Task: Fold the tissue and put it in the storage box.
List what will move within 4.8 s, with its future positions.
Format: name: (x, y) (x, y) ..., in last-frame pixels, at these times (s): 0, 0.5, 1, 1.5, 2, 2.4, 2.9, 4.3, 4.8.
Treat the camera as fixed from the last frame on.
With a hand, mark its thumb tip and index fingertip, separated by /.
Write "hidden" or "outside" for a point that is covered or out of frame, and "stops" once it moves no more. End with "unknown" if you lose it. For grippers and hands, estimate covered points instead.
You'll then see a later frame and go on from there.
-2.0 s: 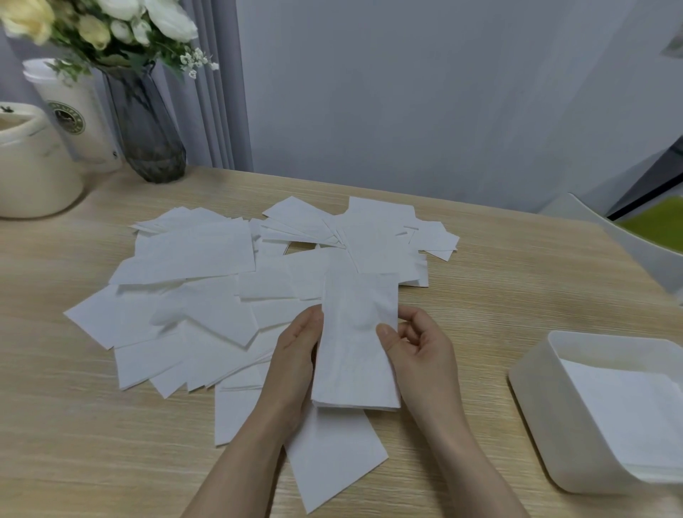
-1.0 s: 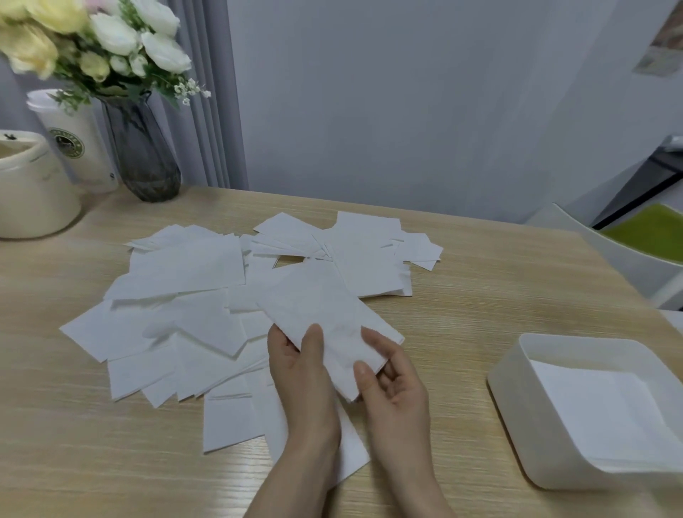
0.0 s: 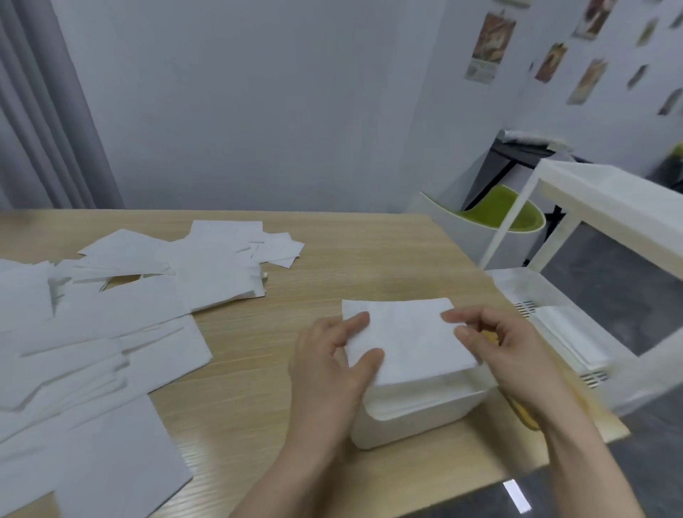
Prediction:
white plastic storage box: (422, 397) (422, 397) (405, 373) (333, 355) (329, 343) stops
stack of white tissues: (409, 340) (415, 367) (404, 367) (331, 349) (326, 338) stops
white tissue: (120, 459) (120, 459) (120, 459) (120, 459) (120, 459) (120, 459) (120, 459) (76, 487) (107, 436)
left hand: (392, 345)/(377, 313) (380, 371)/(385, 362) (379, 378)/(380, 345) (280, 350)/(296, 314) (271, 340)/(290, 299) (268, 342)/(291, 296) (269, 337)/(282, 290) (40, 398)/(55, 367) (26, 391)/(42, 364)
right hand: (455, 328)/(441, 317) (452, 352)/(437, 344) (449, 353)/(435, 346) (371, 334)/(358, 329) (368, 320)/(359, 308) (367, 322)/(361, 307) (362, 321)/(354, 306) (114, 434)/(139, 429) (152, 410)/(163, 392)

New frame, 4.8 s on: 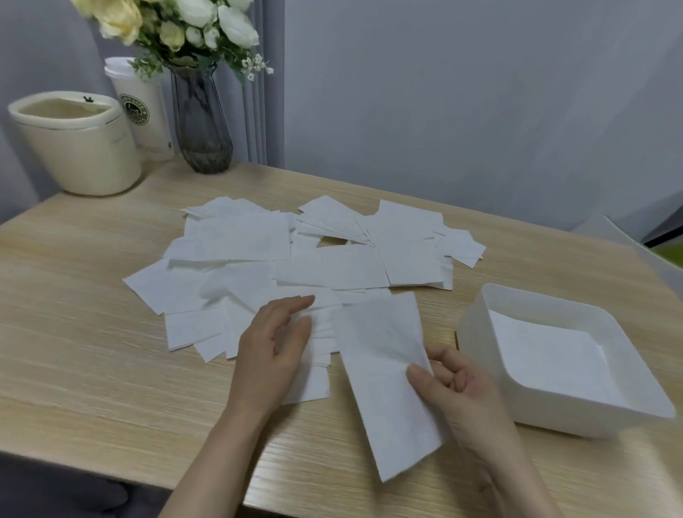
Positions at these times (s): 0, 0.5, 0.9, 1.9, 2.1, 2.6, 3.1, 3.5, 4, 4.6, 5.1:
white tissue: (388, 382) (345, 344) (314, 322) (299, 324) (300, 324) (301, 325) (302, 325) (303, 326) (306, 323) (323, 333) (324, 331)
white tissue: (375, 319) (375, 319) (375, 318) (373, 366) (374, 369) (370, 366) (370, 368) (373, 361) (395, 306) (327, 321) (327, 323)
left hand: (310, 317)/(316, 299) (333, 325)/(340, 321) (290, 316)/(303, 303) (274, 321)/(290, 308) (276, 321)/(292, 308) (277, 322)/(294, 309) (278, 321)/(296, 310) (278, 322)/(295, 310) (279, 319)/(297, 306) (301, 309)/(318, 306) (302, 306)/(318, 301)
right hand: (400, 370)/(403, 356) (356, 333)/(359, 326) (385, 325)/(410, 301) (365, 347)/(379, 314) (364, 345)/(371, 328) (375, 352)/(371, 334) (371, 345)/(374, 329) (396, 344)/(396, 346) (415, 322)/(415, 306) (356, 328)/(349, 321) (354, 328)/(351, 320)

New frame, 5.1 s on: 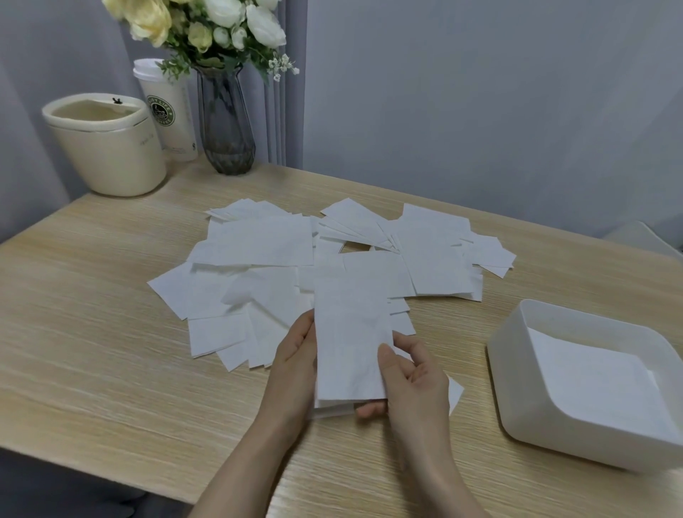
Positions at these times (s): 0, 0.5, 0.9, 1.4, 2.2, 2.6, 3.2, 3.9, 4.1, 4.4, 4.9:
white tissue: (350, 344) (350, 343) (346, 338) (336, 337) (339, 340) (341, 342) (344, 344) (352, 323) (371, 331) (404, 348) (522, 350)
white tissue: (353, 335) (353, 336) (347, 333) (336, 332) (339, 334) (341, 340) (344, 342) (352, 321) (371, 329) (404, 346) (522, 348)
white tissue: (427, 387) (427, 387) (427, 387) (411, 384) (424, 324) (337, 341) (344, 341) (368, 325) (402, 339) (457, 366) (649, 389)
left hand: (327, 317)/(344, 313) (320, 314)/(342, 314) (327, 322)/(330, 301) (309, 322)/(309, 299) (311, 327)/(316, 301) (304, 318)/(317, 302) (320, 326)/(322, 304) (324, 324)/(313, 295) (344, 333)/(329, 298) (361, 325)/(362, 294) (478, 350)/(477, 314)
right hand: (382, 342)/(378, 333) (382, 344)/(379, 336) (393, 346)/(396, 330) (408, 369)/(425, 365) (454, 331)/(450, 331) (378, 341)/(373, 339) (379, 343)/(376, 339) (394, 371)/(417, 326) (400, 373)/(403, 345) (457, 364)/(448, 344) (575, 366)/(579, 345)

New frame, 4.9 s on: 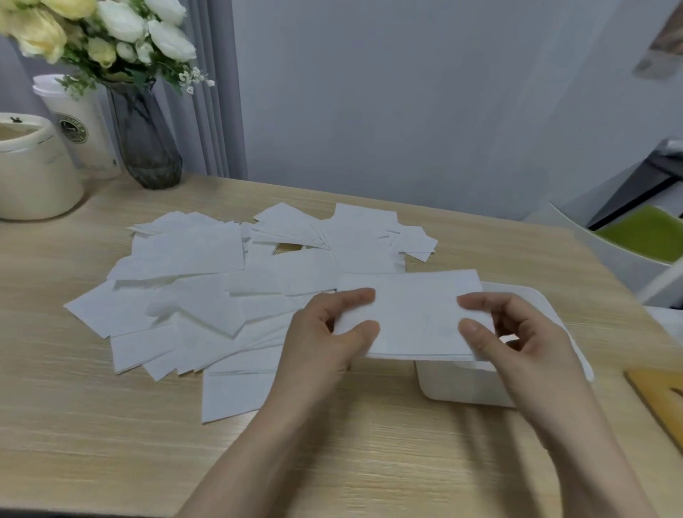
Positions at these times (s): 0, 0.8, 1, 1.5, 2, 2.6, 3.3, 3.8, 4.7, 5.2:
white tissue: (414, 313) (506, 335) (502, 338) (497, 339) (497, 340) (496, 339) (496, 340) (491, 343) stops
left hand: (379, 323)/(376, 292) (458, 323)/(465, 329) (462, 318)/(459, 336) (470, 315)/(449, 341) (472, 326)/(441, 356) (481, 329)/(440, 355) (482, 342)/(449, 354) (478, 344)/(448, 359) (488, 348)/(490, 344) (458, 322)/(464, 295)
right hand: (457, 324)/(456, 305) (549, 339)/(537, 336) (539, 348)/(531, 346) (534, 344)/(530, 352) (529, 333)/(512, 373) (534, 349)/(499, 367) (527, 338)/(508, 367) (515, 337)/(498, 361) (512, 338)/(500, 369) (528, 335)/(504, 306)

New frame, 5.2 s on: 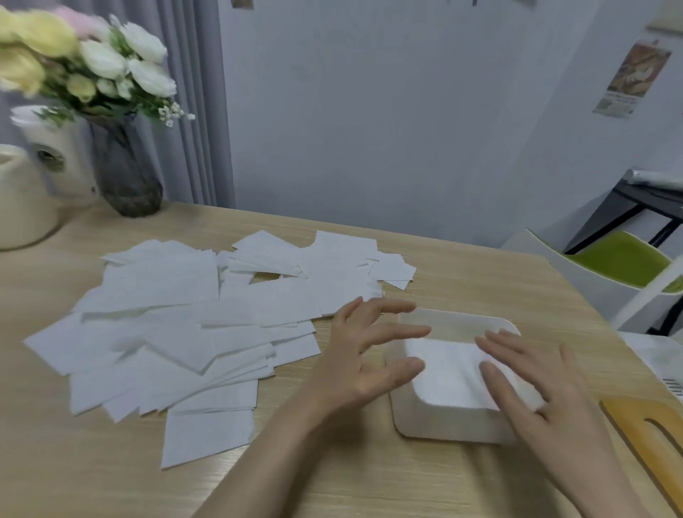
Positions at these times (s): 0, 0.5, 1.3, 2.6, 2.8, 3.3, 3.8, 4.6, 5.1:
white tissue: hidden (267, 303) (267, 303) (269, 396) (274, 404) (304, 392) (267, 370) (225, 359) (225, 360)
left hand: (421, 358)/(429, 329) (207, 352)/(211, 320) (186, 352)/(197, 331) (183, 350)/(185, 330) (181, 350)/(156, 313) (227, 349)/(225, 329) (219, 350)/(237, 347) (178, 351)/(191, 343) (176, 352)/(192, 344)
right hand: (489, 371)/(469, 339) (298, 401)/(286, 370) (256, 347)/(259, 320) (260, 392)/(280, 354) (264, 395)/(280, 383) (298, 382)/(293, 375) (270, 358)/(260, 357) (278, 349)/(275, 333) (280, 357)/(273, 364)

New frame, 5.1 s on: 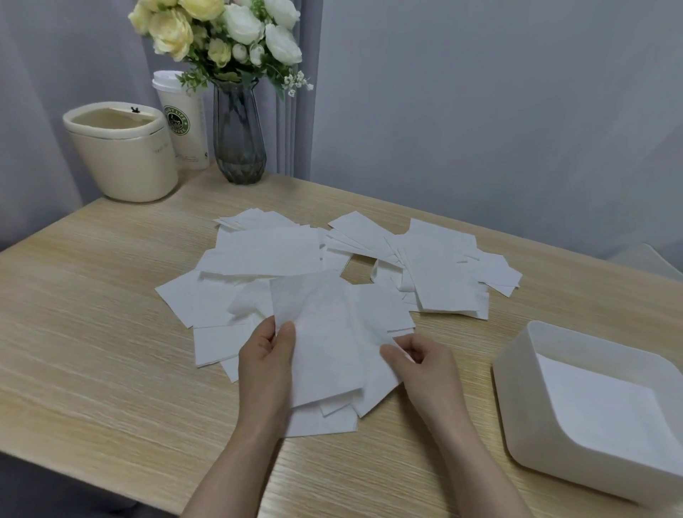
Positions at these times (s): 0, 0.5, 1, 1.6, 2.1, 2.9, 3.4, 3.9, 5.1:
white tissue: (318, 337) (337, 346) (313, 355) (339, 354) (334, 349) (311, 343) (339, 350) (335, 354) (352, 357)
white tissue: (376, 358) (432, 325) (361, 339) (344, 343) (333, 343) (311, 337) (339, 343) (336, 348) (353, 353)
white tissue: hidden hidden hidden hidden hidden (357, 344) (433, 292) (339, 339) (355, 348)
left hand: (289, 325)/(305, 320) (305, 329)/(325, 320) (306, 328)/(328, 319) (300, 318)/(334, 322) (312, 330)/(325, 319) (285, 325)/(299, 318) (306, 326)/(325, 311) (311, 322)/(328, 314) (339, 327)/(321, 290)
right hand: (385, 349)/(380, 355) (460, 359)/(452, 348) (400, 365)/(389, 349) (383, 366)/(371, 352) (375, 366)/(367, 350) (358, 361)/(367, 367) (462, 329)/(460, 335) (375, 366)/(370, 374) (368, 382)/(370, 346)

